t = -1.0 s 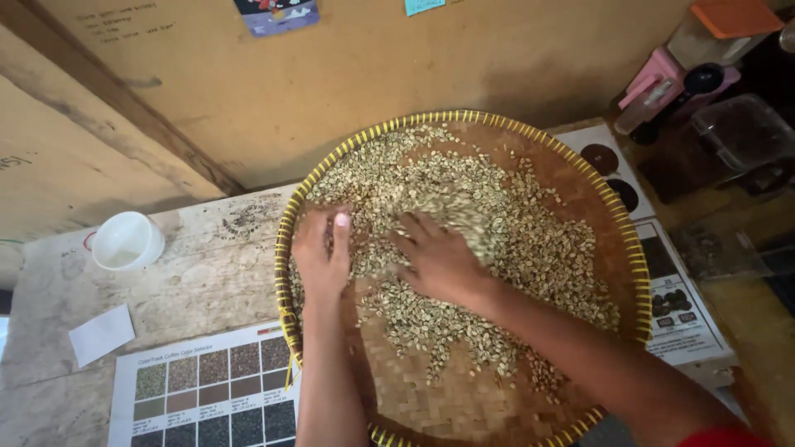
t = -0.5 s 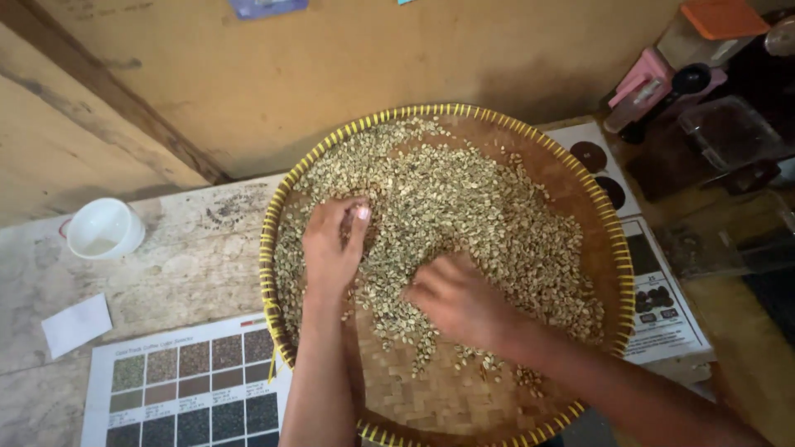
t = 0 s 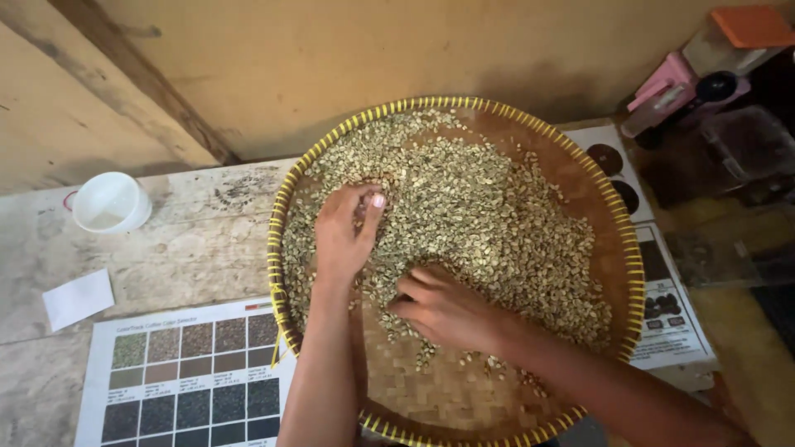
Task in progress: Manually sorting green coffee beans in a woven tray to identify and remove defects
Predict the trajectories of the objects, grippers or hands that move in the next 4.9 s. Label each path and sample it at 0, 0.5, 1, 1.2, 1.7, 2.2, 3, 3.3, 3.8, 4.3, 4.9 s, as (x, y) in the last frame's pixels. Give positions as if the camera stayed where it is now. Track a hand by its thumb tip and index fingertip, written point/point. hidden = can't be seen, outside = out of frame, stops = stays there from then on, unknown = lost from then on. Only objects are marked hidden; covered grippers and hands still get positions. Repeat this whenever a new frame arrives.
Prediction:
left hand: (381, 199)/(379, 190) (384, 197)/(383, 187) (383, 198)/(382, 186) (383, 197)/(382, 186) (384, 199)/(382, 188) (385, 199)/(384, 187) (433, 231)/(428, 203) (447, 242)/(448, 213) (416, 214)/(423, 199) (347, 192)/(363, 178) (338, 186)/(357, 173)
right hand: (404, 317)/(402, 313) (392, 309)/(402, 307) (393, 310)/(400, 309) (393, 314)/(393, 312) (399, 310)/(390, 304) (399, 306)/(397, 301) (638, 239)/(630, 244) outside (517, 344)/(501, 323) (455, 345)/(426, 320) (413, 278)/(397, 251)

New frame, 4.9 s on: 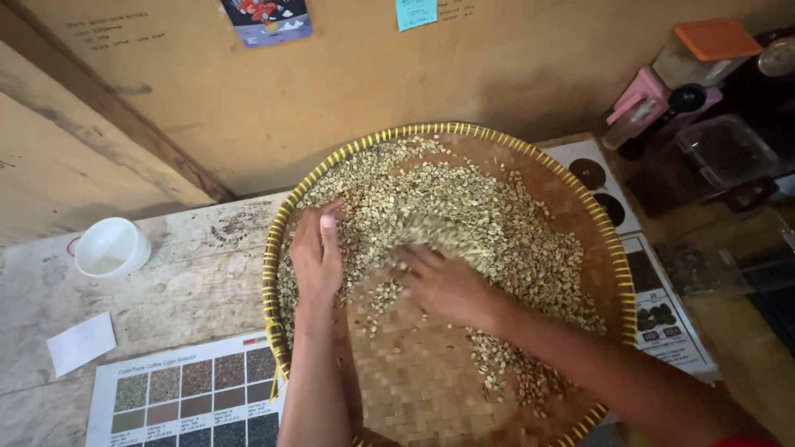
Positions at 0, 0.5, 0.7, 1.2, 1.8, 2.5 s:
right hand: (403, 301)/(386, 276) (447, 295)/(443, 283) (412, 315)/(402, 305) (387, 304)/(392, 299) (385, 304)/(393, 299) (406, 314)/(390, 300)

